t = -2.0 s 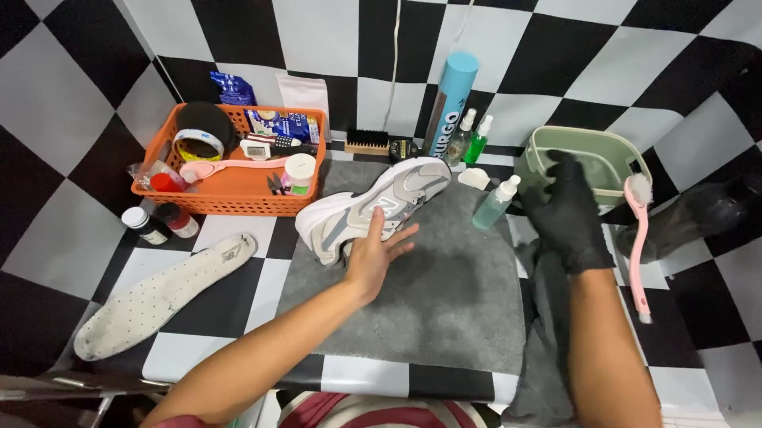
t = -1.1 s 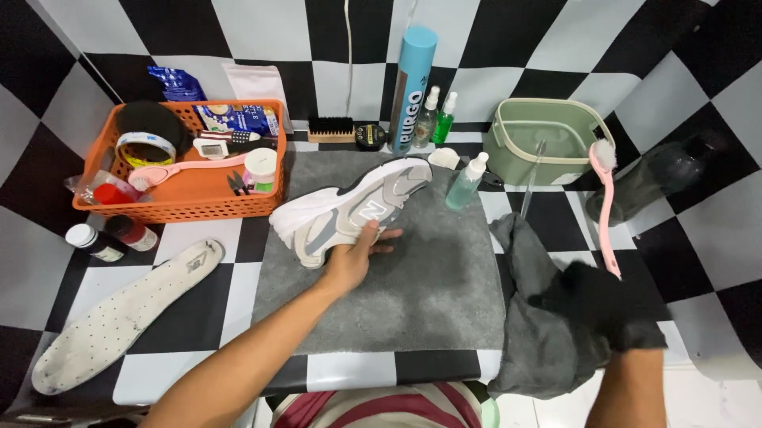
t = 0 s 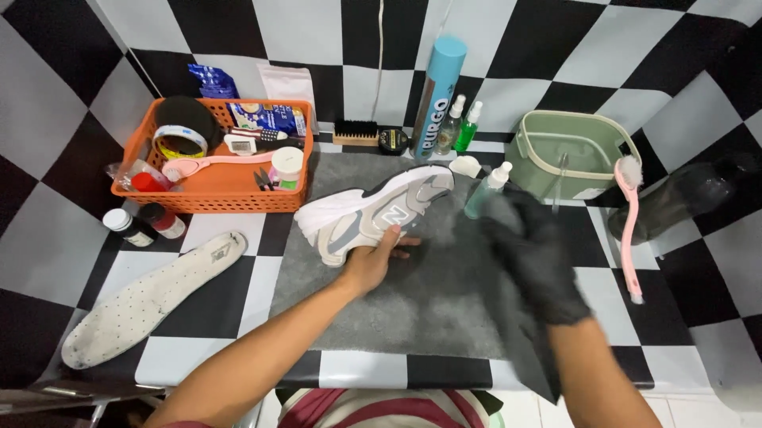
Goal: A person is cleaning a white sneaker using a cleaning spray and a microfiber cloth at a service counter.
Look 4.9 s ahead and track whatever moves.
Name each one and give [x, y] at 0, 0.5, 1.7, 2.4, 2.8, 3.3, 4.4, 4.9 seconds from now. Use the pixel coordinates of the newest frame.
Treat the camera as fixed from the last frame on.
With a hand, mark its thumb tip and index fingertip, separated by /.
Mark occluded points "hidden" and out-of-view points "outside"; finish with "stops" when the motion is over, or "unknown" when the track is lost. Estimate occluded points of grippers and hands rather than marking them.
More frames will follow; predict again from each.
dark grey microfiber cloth: [514, 297] [461, 282] [461, 283] [461, 285] [460, 286] [462, 287] [462, 283] [616, 287]
left hand: [397, 224]/[418, 237] [401, 217]/[401, 223] [395, 225]/[395, 217] [394, 224]/[392, 208] [395, 223]/[394, 207] [393, 226]/[393, 212] [401, 222]/[407, 214] [396, 220]/[409, 207]
right hand: [481, 217]/[499, 197] [400, 216]/[401, 194] [413, 215]/[406, 199] [412, 220]/[411, 206] [412, 218]/[406, 202] [413, 218]/[406, 207] [424, 215]/[416, 212] [734, 279]/[748, 268]

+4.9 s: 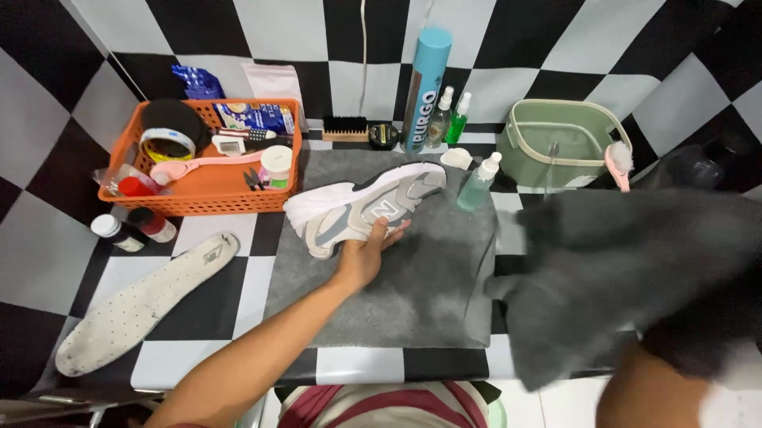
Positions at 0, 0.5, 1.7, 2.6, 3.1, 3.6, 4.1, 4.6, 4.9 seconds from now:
dark grey microfiber cloth: [607, 273] hidden [595, 315] stops
pale teal spray bottle: [479, 182] [479, 182] [427, 219] [412, 224] [418, 219] [517, 168] [531, 169] [538, 169] [533, 173]
left hand: [383, 215]/[397, 202] [385, 209]/[400, 205] [378, 216]/[397, 224] [378, 216]/[395, 234] [378, 218]/[396, 233] [380, 219]/[394, 242] [381, 217]/[395, 237] stops

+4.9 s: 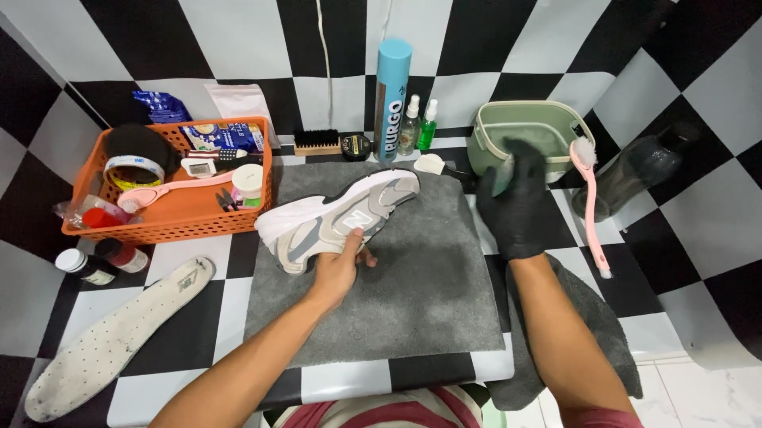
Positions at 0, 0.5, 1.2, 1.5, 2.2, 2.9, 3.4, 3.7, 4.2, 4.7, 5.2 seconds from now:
white and grey sneaker: [337, 219] [335, 218] [333, 216] [335, 218] [346, 221] [348, 224] [342, 222] [332, 230] [353, 221] [323, 226] [336, 219]
black-handled brush with white head: [446, 171] [434, 166] [412, 163] [410, 149] [410, 160] [334, 137] [470, 185] [343, 220] [197, 315] [214, 302] [214, 302]
left hand: [358, 228]/[372, 244] [355, 228]/[372, 247] [352, 225]/[370, 246] [353, 228]/[371, 251] [367, 237]/[380, 265] [373, 237]/[385, 264] [366, 236]/[381, 269] [366, 236]/[378, 271] [372, 232]/[382, 253] [360, 231]/[375, 251] [356, 230]/[371, 259]
right hand: [486, 169]/[503, 143] [434, 165]/[443, 160] [419, 166]/[421, 163] [416, 154]/[414, 150] [416, 160]/[422, 152] [349, 139]/[351, 135] [473, 194]/[485, 198] [386, 235]/[378, 208] [216, 316]/[223, 311] [307, 247]/[311, 227] [568, 186]/[574, 151]

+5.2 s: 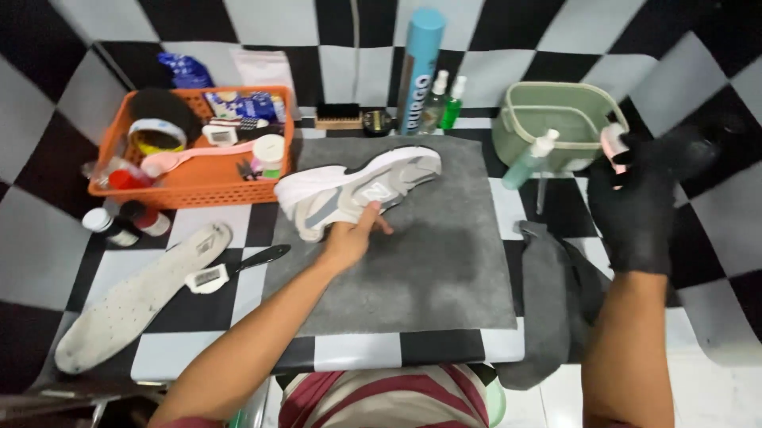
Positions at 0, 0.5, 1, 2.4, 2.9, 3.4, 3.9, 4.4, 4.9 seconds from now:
clear toothbrush: [542, 190] hidden hidden hidden [410, 186] [401, 187] stops
left hand: [376, 204]/[389, 234] [375, 203]/[388, 228] [375, 202]/[387, 229] [366, 201]/[378, 235] [369, 202]/[383, 232] [370, 203]/[383, 226] [369, 203]/[383, 224] [370, 202]/[384, 219] [371, 202]/[386, 218]
right hand: [600, 168]/[610, 131] [561, 166]/[569, 153] [480, 147]/[469, 125] [584, 152]/[587, 141] [433, 178]/[427, 173] [413, 190]/[418, 184] stops

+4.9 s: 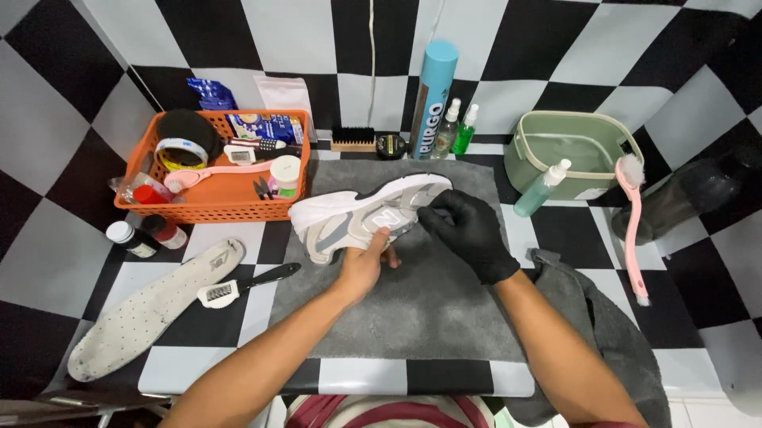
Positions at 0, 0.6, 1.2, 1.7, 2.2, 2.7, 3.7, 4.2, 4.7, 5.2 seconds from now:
clear toothbrush: [414, 215] [420, 213] [432, 217] [427, 217] [422, 211] [417, 216] stops
right hand: [424, 212]/[428, 209] [428, 211]/[434, 208] [437, 215]/[444, 209] [430, 217]/[437, 211] [430, 211]/[436, 207] stops

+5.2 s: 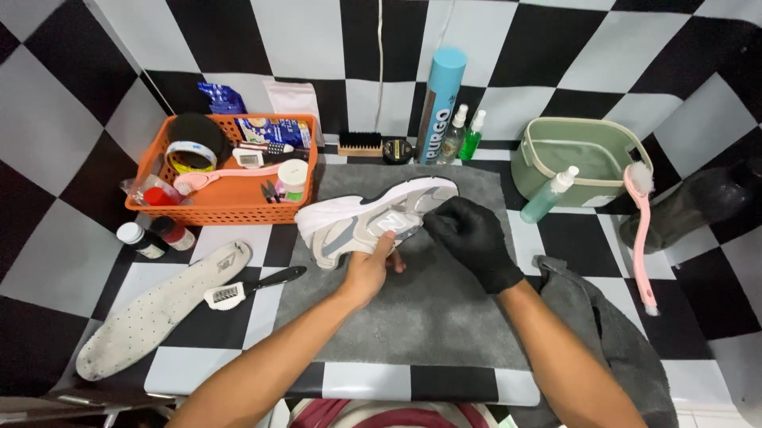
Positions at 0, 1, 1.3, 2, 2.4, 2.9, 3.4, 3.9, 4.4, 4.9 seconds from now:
white and grey sneaker: [375, 220] [374, 215] [343, 226] [368, 216] [368, 215] [365, 216] [365, 215] [367, 221] [367, 216] [366, 215]
clear toothbrush: [419, 220] [269, 360] [345, 213] [414, 210] [417, 210] [405, 204] [416, 200] [418, 204] [415, 207] [411, 209]
left hand: [390, 231]/[404, 251] [385, 231]/[397, 263] [375, 252]/[384, 270] [382, 223]/[397, 244] [381, 222]/[400, 237] [381, 225]/[401, 229] [383, 225]/[404, 235] [384, 234]/[401, 231] [381, 226]/[399, 234] [382, 224]/[396, 248]
right hand: [432, 215]/[436, 210] [455, 218]/[447, 194] [426, 187]/[413, 158] [431, 209]/[437, 206] [435, 211]/[435, 207] [423, 197]/[427, 194] [429, 201]/[433, 201] stops

